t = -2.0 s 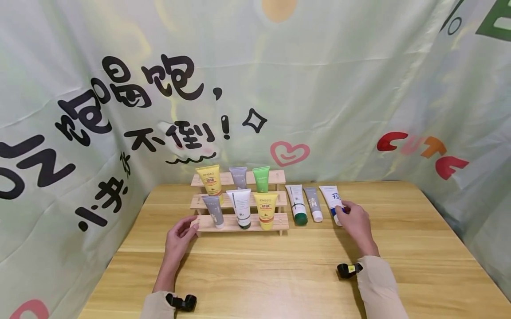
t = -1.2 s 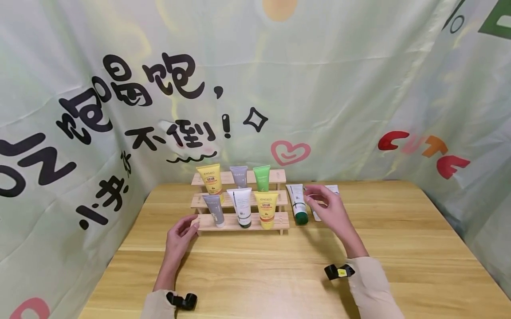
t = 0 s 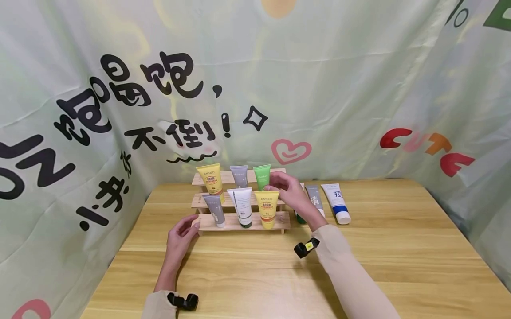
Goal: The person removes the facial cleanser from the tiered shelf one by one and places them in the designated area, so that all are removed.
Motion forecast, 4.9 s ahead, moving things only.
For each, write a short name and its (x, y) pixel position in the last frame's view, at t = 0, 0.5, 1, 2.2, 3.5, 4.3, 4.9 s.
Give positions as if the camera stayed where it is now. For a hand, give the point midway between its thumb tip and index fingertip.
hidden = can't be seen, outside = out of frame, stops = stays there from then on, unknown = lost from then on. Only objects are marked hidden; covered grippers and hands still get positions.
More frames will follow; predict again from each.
green cleanser tube: (263, 178) (267, 176) (281, 174) (315, 183) (346, 184) (358, 200) (357, 202)
right hand: (269, 183) (273, 179) (286, 175) (324, 189) (361, 189) (370, 203) (369, 206)

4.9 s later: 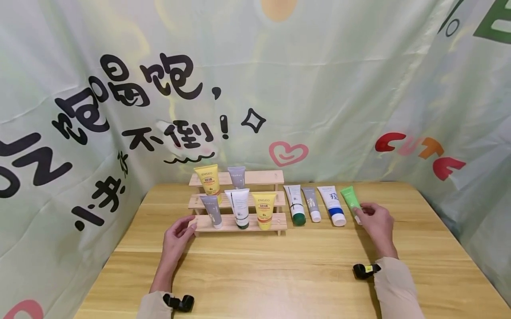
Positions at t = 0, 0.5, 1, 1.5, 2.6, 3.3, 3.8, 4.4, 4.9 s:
gray cleanser tube: (237, 178) (237, 178) (237, 178) (237, 178) (237, 178) (237, 178) (237, 178) (237, 178) (248, 172)
right hand: (364, 208) (367, 206) (365, 208) (352, 193) (280, 173) (254, 167) (244, 174) (244, 179) (255, 167)

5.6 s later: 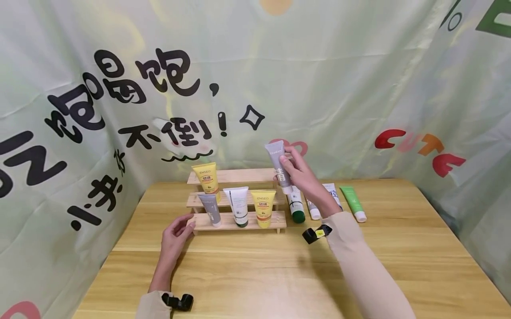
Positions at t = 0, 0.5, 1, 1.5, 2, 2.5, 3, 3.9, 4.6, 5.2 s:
gray cleanser tube: (279, 166) (293, 174) (301, 177) (315, 182) (333, 182) (354, 184) (370, 191) (373, 202) (372, 204) (378, 207)
right hand: (284, 153) (299, 164) (309, 174) (322, 183) (342, 186) (365, 189) (379, 194) (383, 204) (387, 205) (391, 201)

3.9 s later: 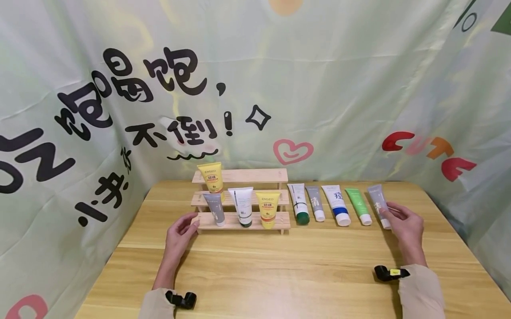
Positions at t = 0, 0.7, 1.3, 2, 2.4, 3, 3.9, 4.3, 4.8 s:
right hand: (390, 207) (393, 208) (398, 205) (375, 194) (353, 191) (316, 187) (236, 162) (215, 164) (216, 174)

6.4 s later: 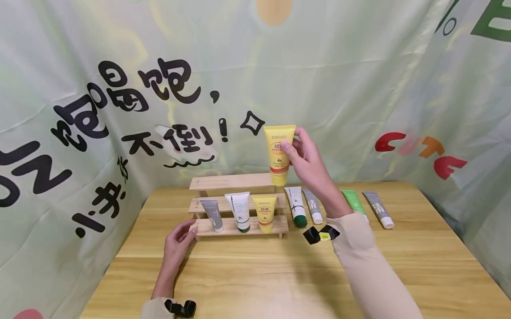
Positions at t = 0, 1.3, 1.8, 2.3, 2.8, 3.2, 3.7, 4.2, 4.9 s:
yellow cleanser tube: (279, 154) (312, 219) (312, 251) (307, 261) stops
right hand: (286, 138) (318, 200) (318, 233) (310, 242) (314, 244) (312, 235) (283, 219) (273, 217) (272, 214)

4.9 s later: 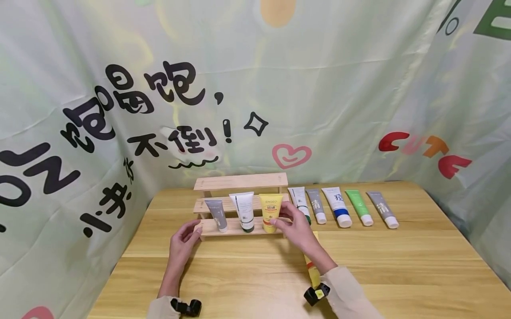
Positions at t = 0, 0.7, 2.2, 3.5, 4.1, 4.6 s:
yellow cleanser tube: (271, 213) (290, 208) (337, 245) (337, 258) stops
right hand: (276, 214) (294, 209) (343, 240) (343, 250) (344, 247) (330, 228)

